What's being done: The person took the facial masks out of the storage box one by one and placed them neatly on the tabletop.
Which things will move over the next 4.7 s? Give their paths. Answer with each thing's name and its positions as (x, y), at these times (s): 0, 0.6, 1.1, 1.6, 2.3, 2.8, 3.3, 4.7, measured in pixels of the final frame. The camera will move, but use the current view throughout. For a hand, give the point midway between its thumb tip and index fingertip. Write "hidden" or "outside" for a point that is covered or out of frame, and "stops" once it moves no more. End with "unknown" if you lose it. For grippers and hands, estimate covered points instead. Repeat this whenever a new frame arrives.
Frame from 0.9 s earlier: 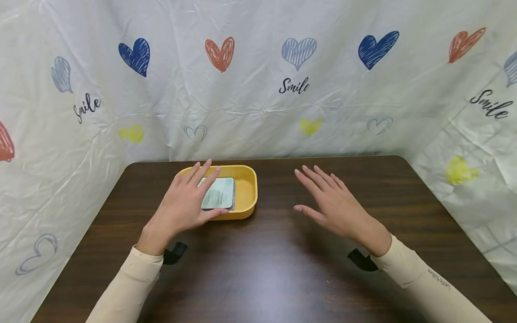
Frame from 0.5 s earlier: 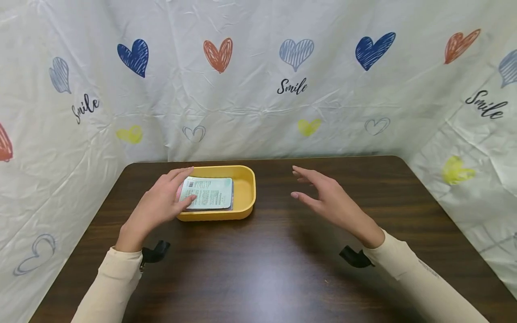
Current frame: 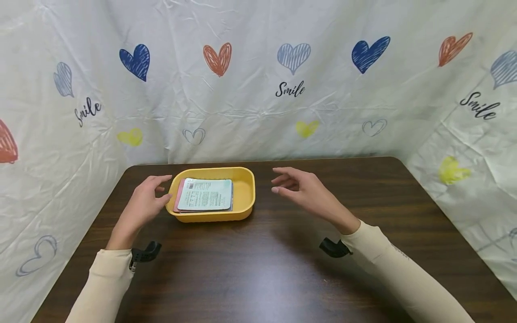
right hand: (279, 182) (255, 180) (234, 176) (227, 180) (223, 183) (224, 182) (228, 181) (219, 188)

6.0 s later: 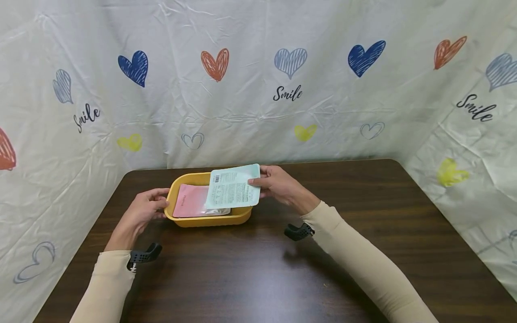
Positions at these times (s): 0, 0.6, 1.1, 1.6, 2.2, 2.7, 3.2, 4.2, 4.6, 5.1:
mint green facial mask packet: (233, 187) (246, 185) (259, 183) (277, 183) (275, 197) (270, 204) stops
right hand: (253, 178) (272, 176) (292, 172) (307, 174) (304, 184) (310, 183) (301, 173) (249, 174) (236, 176) (224, 182)

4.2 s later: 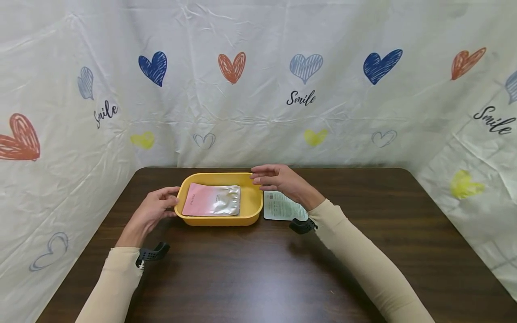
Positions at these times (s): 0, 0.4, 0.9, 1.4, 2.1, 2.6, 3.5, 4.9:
pink and silver facial mask packet: (212, 200) (212, 200) (212, 200) (212, 201) (209, 196) (209, 198) (213, 190) (257, 186)
right hand: (260, 176) (247, 177) (234, 183) (232, 185) (239, 176) (230, 187) (238, 183) (284, 179)

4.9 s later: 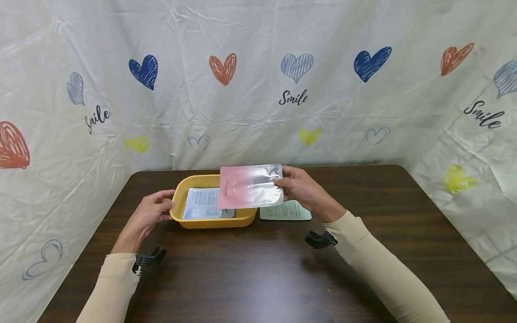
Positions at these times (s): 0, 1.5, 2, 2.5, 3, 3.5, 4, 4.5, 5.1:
pink and silver facial mask packet: (251, 187) (307, 190) (326, 195) (330, 201) (323, 205) stops
right hand: (278, 179) (340, 182) (359, 188) (363, 194) (366, 190) (336, 186) (310, 181) (286, 179) (258, 180)

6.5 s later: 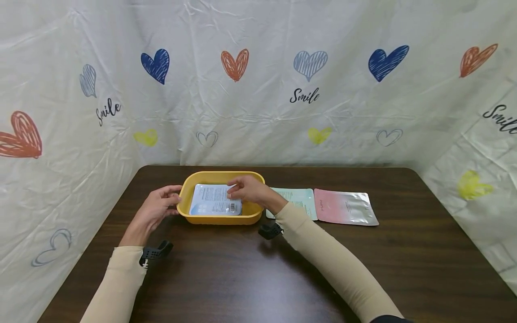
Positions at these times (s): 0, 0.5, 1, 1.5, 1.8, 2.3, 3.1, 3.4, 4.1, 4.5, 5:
light blue facial mask packet with printed text: (216, 199) (212, 200) (211, 199) (211, 198) (210, 198) (211, 197) (227, 191) (240, 189) (268, 192) (281, 199) (292, 215)
right hand: (233, 191) (232, 194) (236, 188) (237, 185) (233, 185) (228, 190) (247, 182) (260, 181) (290, 185) (304, 193) (314, 207)

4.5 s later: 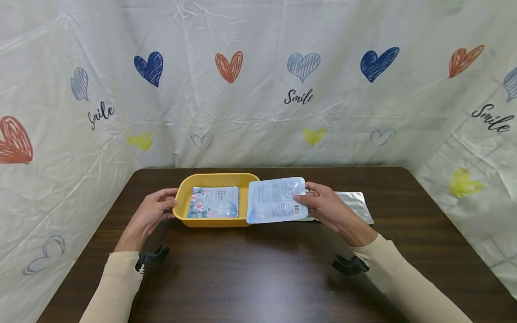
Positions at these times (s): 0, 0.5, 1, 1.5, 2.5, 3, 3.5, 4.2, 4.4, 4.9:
light blue facial mask packet with printed text: (277, 200) (288, 215) (291, 236) (289, 242) stops
right hand: (300, 194) (310, 207) (313, 227) (315, 237) (296, 207) (271, 191) (253, 188) (237, 184) (233, 185) (230, 193)

